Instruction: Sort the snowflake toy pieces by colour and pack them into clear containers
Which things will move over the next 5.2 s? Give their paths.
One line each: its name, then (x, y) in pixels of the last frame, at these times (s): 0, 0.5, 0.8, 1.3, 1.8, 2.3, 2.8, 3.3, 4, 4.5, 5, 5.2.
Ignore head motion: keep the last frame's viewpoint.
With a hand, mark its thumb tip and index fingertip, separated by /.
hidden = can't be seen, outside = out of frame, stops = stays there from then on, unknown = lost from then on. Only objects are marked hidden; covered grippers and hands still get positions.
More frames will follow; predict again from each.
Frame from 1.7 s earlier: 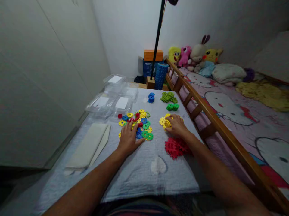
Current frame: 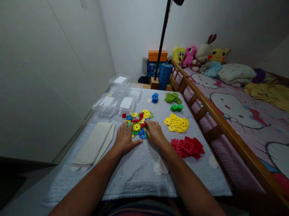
red snowflake piece: (144, 125) (144, 126) (148, 125) (190, 133) (204, 148) (206, 148) hidden hidden hidden hidden hidden hidden
red snowflake piece: hidden hidden hidden hidden (147, 123) (147, 123) (147, 123) (144, 125) (208, 138) (205, 138) hidden hidden
left hand: (141, 140)/(133, 123) (141, 139)/(138, 123) (141, 137)/(136, 122) (141, 135)/(136, 122) (140, 135)/(136, 123) (139, 133)/(135, 123) (137, 131)/(134, 123) (137, 132)/(136, 124) (138, 132)/(137, 125) (138, 132)/(136, 125) (138, 132)/(136, 126) (137, 130)/(136, 126)
right hand: (146, 129)/(144, 122) (143, 129)/(142, 125) (146, 127)/(144, 124) (188, 135)/(186, 132) (201, 150)/(200, 146) (204, 149)/(201, 144) (154, 135)/(150, 134) (142, 125)/(141, 124) (202, 139)/(200, 135) (201, 138)/(198, 136) (203, 139)/(198, 134) (199, 132)/(194, 127)

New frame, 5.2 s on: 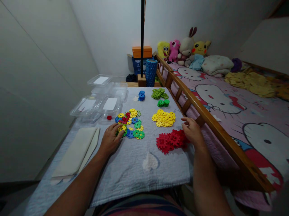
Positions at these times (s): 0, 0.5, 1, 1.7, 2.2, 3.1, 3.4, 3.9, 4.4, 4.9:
red snowflake piece: (128, 115) (128, 115) (127, 114) (172, 120) (190, 132) hidden hidden hidden hidden hidden
red snowflake piece: hidden hidden hidden (124, 120) (124, 120) (124, 120) (124, 120) (124, 120) (175, 121) (191, 136)
left hand: (123, 130)/(123, 127) (114, 129)/(117, 132) (115, 128)/(118, 128) (113, 131)/(117, 130) (115, 128)/(118, 127) (113, 129)/(116, 132) (113, 132)/(116, 130) (115, 129)/(117, 127) stops
right hand: (183, 124)/(180, 119) (136, 125)/(132, 124) (128, 113)/(127, 114) (171, 120)/(170, 118) (190, 133)/(189, 131) (159, 125)/(156, 121) (131, 123)/(126, 122) (123, 118)/(122, 118) (175, 122)/(174, 120) (192, 137)/(191, 134)

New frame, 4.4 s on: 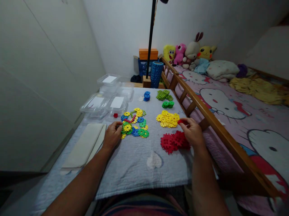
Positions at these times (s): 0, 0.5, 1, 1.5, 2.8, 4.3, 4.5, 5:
red snowflake piece: (180, 122) (195, 138) (193, 136) (193, 136) hidden hidden hidden hidden
right hand: (180, 122)/(178, 121) (196, 139)/(194, 136) (193, 136)/(192, 134) (196, 135)/(192, 135) (127, 120)/(128, 121) (192, 128)/(189, 126) (160, 123)/(157, 123) (133, 118)/(132, 119)

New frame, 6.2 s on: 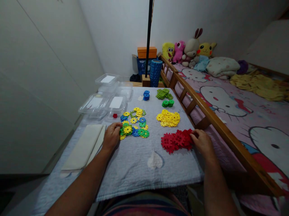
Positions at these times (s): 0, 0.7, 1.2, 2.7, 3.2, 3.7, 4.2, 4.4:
red snowflake piece: (115, 116) (115, 116) (114, 116) (190, 132) hidden hidden hidden hidden
left hand: (119, 128)/(123, 127) (117, 124)/(121, 128) (108, 124)/(107, 120) (122, 128)/(121, 122) (123, 128)/(122, 123) (130, 135)/(125, 124) (128, 135)/(125, 125) (128, 133)/(127, 125)
right hand: (191, 134)/(191, 135) (141, 124)/(139, 124) (117, 119)/(114, 118) (191, 133)/(187, 131) (189, 128)/(185, 126) (144, 131)/(142, 127) (141, 133)/(140, 128) (143, 131)/(140, 127)

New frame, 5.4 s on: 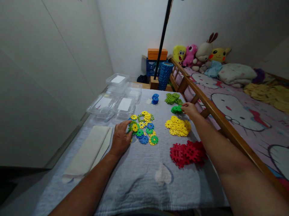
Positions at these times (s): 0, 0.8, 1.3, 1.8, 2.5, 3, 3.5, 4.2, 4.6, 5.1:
olive green toy piece: (131, 127) (131, 127) (131, 127) (133, 128) (152, 110) (176, 98) (175, 98) hidden hidden hidden
yellow snowflake piece: hidden hidden hidden hidden hidden hidden hidden (145, 114) (145, 113) (155, 112)
left hand: (131, 131)/(132, 122) (130, 130)/(131, 123) (129, 132)/(131, 124) (131, 134)/(130, 121) (144, 143)/(134, 119) (145, 136)/(138, 119) (143, 136)/(137, 119) (135, 126)/(134, 120) stops
right hand: (180, 108)/(182, 106) (183, 108)/(184, 107) (159, 110)/(158, 110) (135, 130)/(135, 125) (153, 111)/(156, 110) (175, 97)/(179, 96) (174, 96)/(177, 95) (148, 115)/(147, 112) (145, 113)/(145, 112) (157, 111)/(156, 110)

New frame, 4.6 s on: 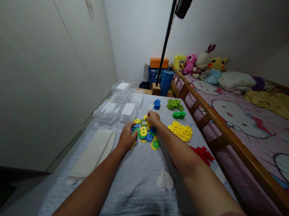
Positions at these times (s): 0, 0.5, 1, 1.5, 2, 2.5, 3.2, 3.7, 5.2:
yellow snowflake piece: (147, 118) (157, 117) (176, 125) hidden hidden hidden hidden hidden hidden
yellow snowflake piece: hidden (150, 120) (150, 120) (150, 120) (149, 120) (161, 121) (182, 126) hidden hidden
yellow snowflake piece: hidden hidden hidden hidden hidden (150, 123) (150, 123) (150, 123) (181, 127)
right hand: (147, 118)/(148, 116) (159, 116)/(158, 115) (178, 127)/(176, 126) (158, 122)/(157, 121) (152, 120)/(149, 117) (163, 120)/(160, 119) (185, 127)/(182, 126) (158, 124)/(157, 122) (182, 127)/(180, 126)

